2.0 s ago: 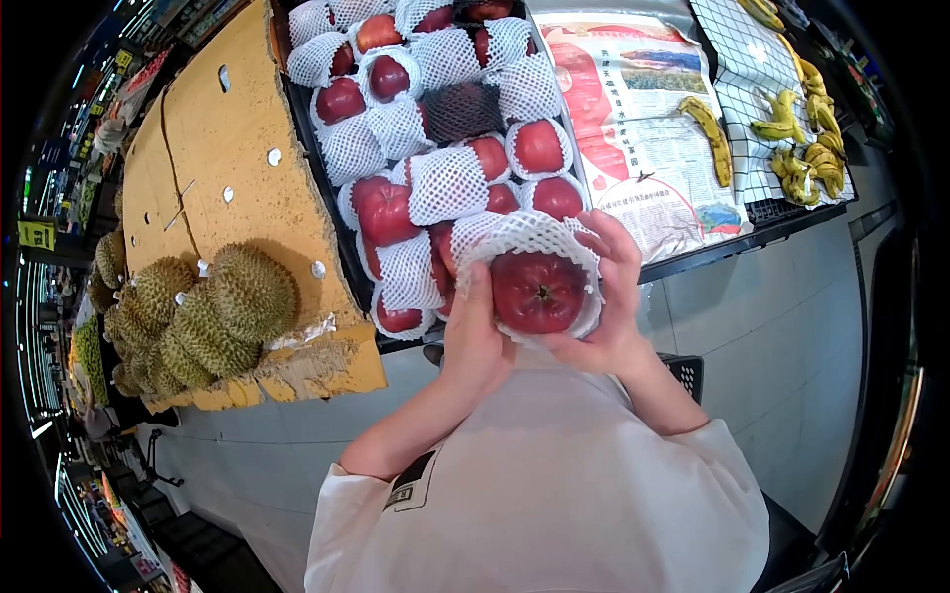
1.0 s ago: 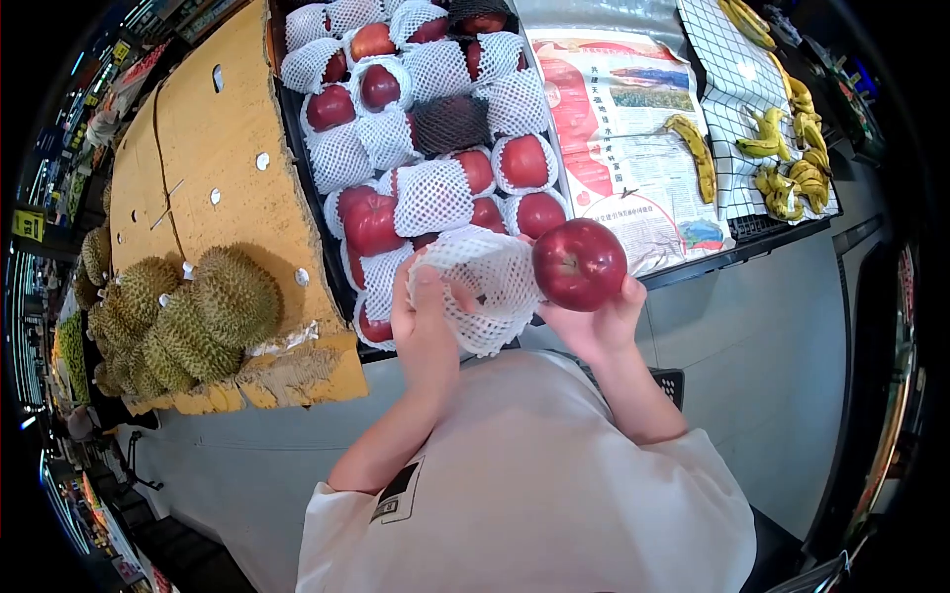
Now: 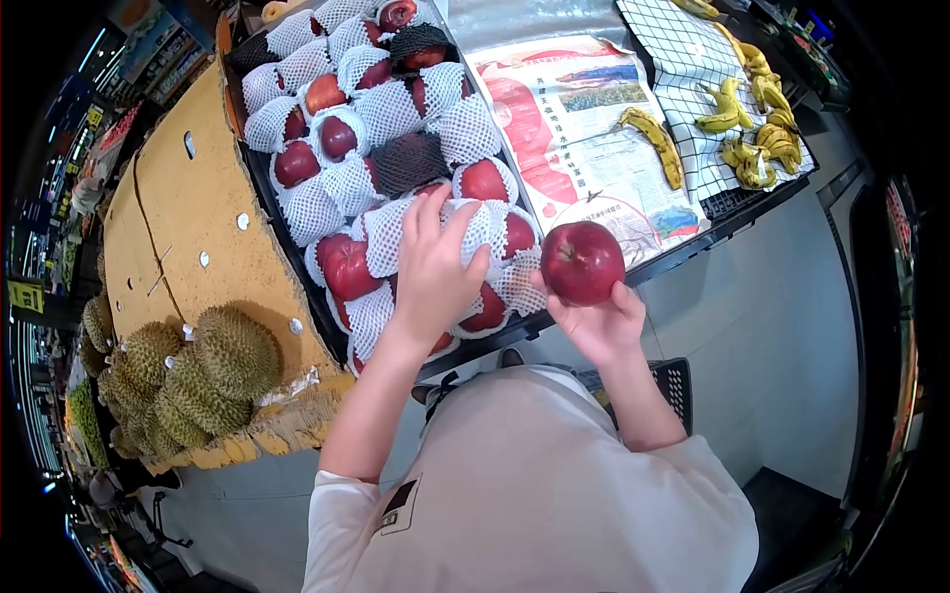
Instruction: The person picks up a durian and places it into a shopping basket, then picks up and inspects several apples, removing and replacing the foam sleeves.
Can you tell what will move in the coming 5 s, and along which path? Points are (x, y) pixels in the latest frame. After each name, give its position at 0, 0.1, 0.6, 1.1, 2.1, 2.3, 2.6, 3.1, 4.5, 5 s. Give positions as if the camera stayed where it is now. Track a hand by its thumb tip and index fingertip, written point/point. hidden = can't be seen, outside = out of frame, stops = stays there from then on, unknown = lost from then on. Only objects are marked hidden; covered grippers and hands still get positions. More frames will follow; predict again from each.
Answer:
dark red apple: (582, 262) (584, 264) (526, 286) (497, 313) (463, 331) (469, 343) (468, 327) (499, 326) (522, 268) (521, 289)
white foam net sleeve: (478, 234) (479, 230) (465, 229) (465, 229) (465, 229) (465, 229) (465, 229) (465, 229) (476, 270) (490, 279)
left hand: (479, 245)/(473, 207) (481, 254)/(475, 212) (478, 339)/(469, 265) (535, 362)/(458, 265) (407, 369)/(477, 282) (419, 385)/(482, 284) (459, 395)/(449, 261) (525, 391)/(470, 274) (451, 246)/(469, 223) (446, 273)/(469, 246)
right hand: (624, 280)/(569, 233) (628, 278)/(573, 233) (501, 353)/(568, 241) (435, 352)/(516, 255) (457, 389)/(532, 327) (456, 389)/(537, 351) (498, 395)/(562, 297) (537, 389)/(538, 252) (531, 282)/(527, 237) (506, 343)/(559, 215)

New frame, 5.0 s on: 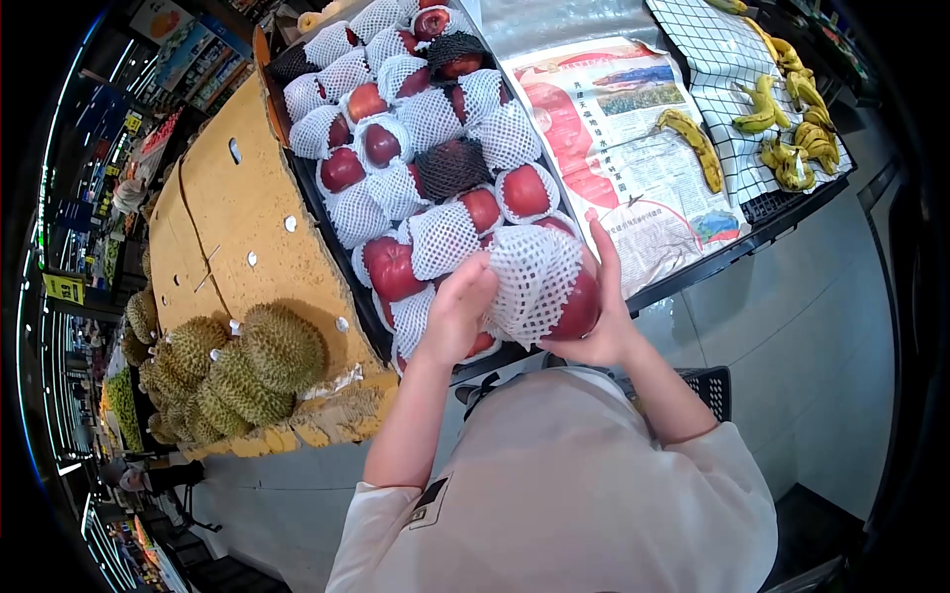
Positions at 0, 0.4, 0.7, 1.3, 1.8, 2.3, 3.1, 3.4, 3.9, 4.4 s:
dark red apple: (558, 294) (564, 294) (512, 320) (564, 344) (599, 311) (531, 248) (526, 266) stops
white foam net sleeve: (528, 283) (535, 281) (511, 322) (554, 345) (600, 303) (527, 248) (524, 267) stops
left hand: (485, 276)/(508, 251) (513, 335)/(490, 277) (512, 376)/(514, 310) (553, 399)/(536, 311) (568, 362)/(550, 299) (542, 361)/(533, 322) (548, 361)/(544, 327) (524, 370)/(530, 349) (449, 378)/(467, 354) (452, 345)/(433, 316)
right hand: (543, 346)/(595, 220) (535, 333)/(591, 242) (554, 367)/(560, 306) (555, 400)/(570, 295) (616, 321)/(592, 287) (549, 280)/(531, 222) (545, 307)/(529, 259) (527, 303)/(512, 267) (513, 289)/(505, 268) (510, 301)/(505, 281)

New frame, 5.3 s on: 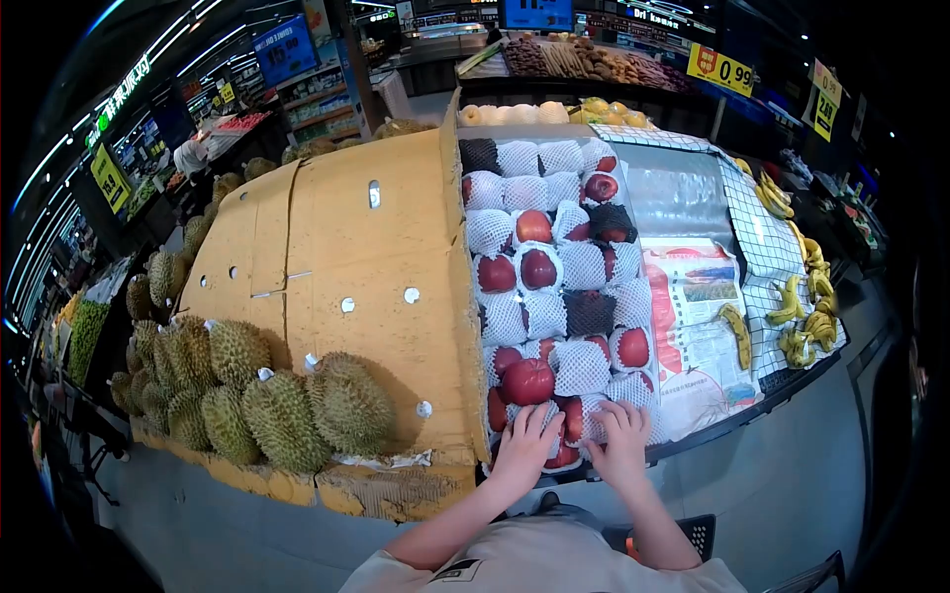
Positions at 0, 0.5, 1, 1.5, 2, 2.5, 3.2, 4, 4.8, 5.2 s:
dark red apple: (527, 381) (527, 381) (527, 381) (517, 383) (565, 355) (525, 427) (530, 434) stops
red apple with yellow patch: (533, 424) (533, 428) (532, 433) (532, 437) (474, 467) (421, 489) (445, 483) (453, 478) stops
white foam net sleeve: (533, 424) (535, 428) (536, 434) (538, 439) (476, 469) (430, 494) (449, 484) (458, 479) stops
left hand: (536, 452)/(559, 415) (537, 453)/(554, 416) (543, 462)/(551, 416) (543, 462)/(548, 415) (489, 495)/(448, 441) (377, 498)/(413, 465) (463, 518)/(418, 460) (469, 510)/(431, 456) (476, 513)/(439, 458) (477, 510)/(439, 458)
right hand: (590, 447)/(596, 419) (590, 443)/(597, 418) (571, 426)/(582, 400) (512, 405)/(531, 365) (554, 361)/(573, 327) (529, 449)/(517, 405) (540, 459)/(529, 412) (538, 453)/(538, 412) (540, 462)/(545, 416) (548, 455)/(568, 419)

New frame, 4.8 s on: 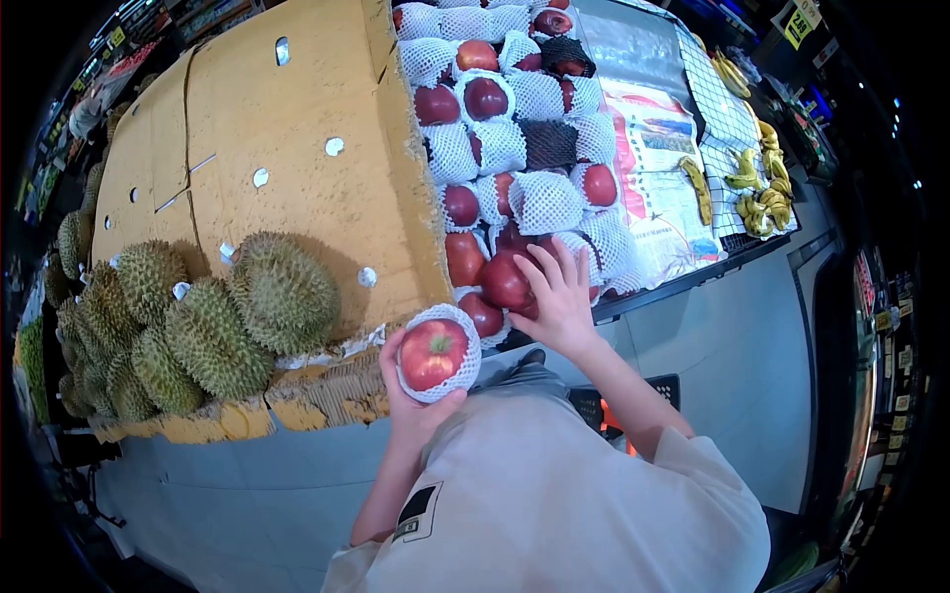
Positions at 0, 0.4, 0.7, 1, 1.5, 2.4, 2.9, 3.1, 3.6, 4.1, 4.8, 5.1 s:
red apple with yellow patch: (433, 354) (432, 354) (429, 352) (433, 353) (445, 357) (531, 324) (598, 311) (617, 302) (563, 316) (516, 351) (507, 374) (496, 370)
white foam net sleeve: (438, 356) (436, 356) (433, 353) (436, 354) (448, 356) (478, 360) (480, 212) stops
left hand: (466, 392)/(403, 330) (466, 388)/(402, 331) (463, 385)/(401, 331) (464, 386)/(402, 332) (478, 385)/(407, 329) (489, 357)/(466, 325) (493, 255)/(495, 202) (519, 267)/(512, 211) (586, 372)/(536, 264) (533, 392)/(487, 304) (517, 426)/(484, 330) (507, 418)/(474, 324)
right hand: (519, 316)/(520, 259) (530, 306)/(551, 258) (517, 309)/(522, 260) (520, 312)/(525, 261) (527, 317)/(550, 267) (530, 377)/(533, 284) (620, 339)/(593, 281) (652, 326)/(603, 276) (625, 293)/(543, 278) (572, 320)/(488, 316) (572, 373)/(481, 331) (561, 336)/(478, 330)

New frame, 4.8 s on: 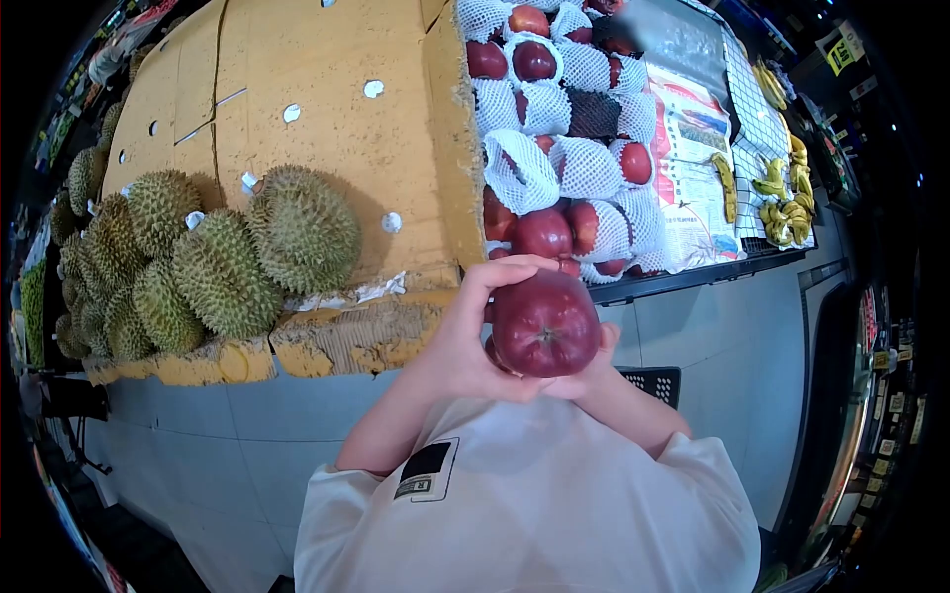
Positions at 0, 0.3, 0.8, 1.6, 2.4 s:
red apple with yellow patch: (545, 325) (531, 322) (490, 263) (613, 284) (649, 246)
left hand: (548, 381)/(533, 271) (537, 373)/(519, 268) (469, 304)/(518, 243) (546, 260)/(583, 254) (670, 298)/(603, 202)
right hand: (610, 331)/(517, 281) (601, 294)/(510, 282) (582, 309)/(526, 292) (634, 351)/(652, 230) (650, 322)/(700, 222)

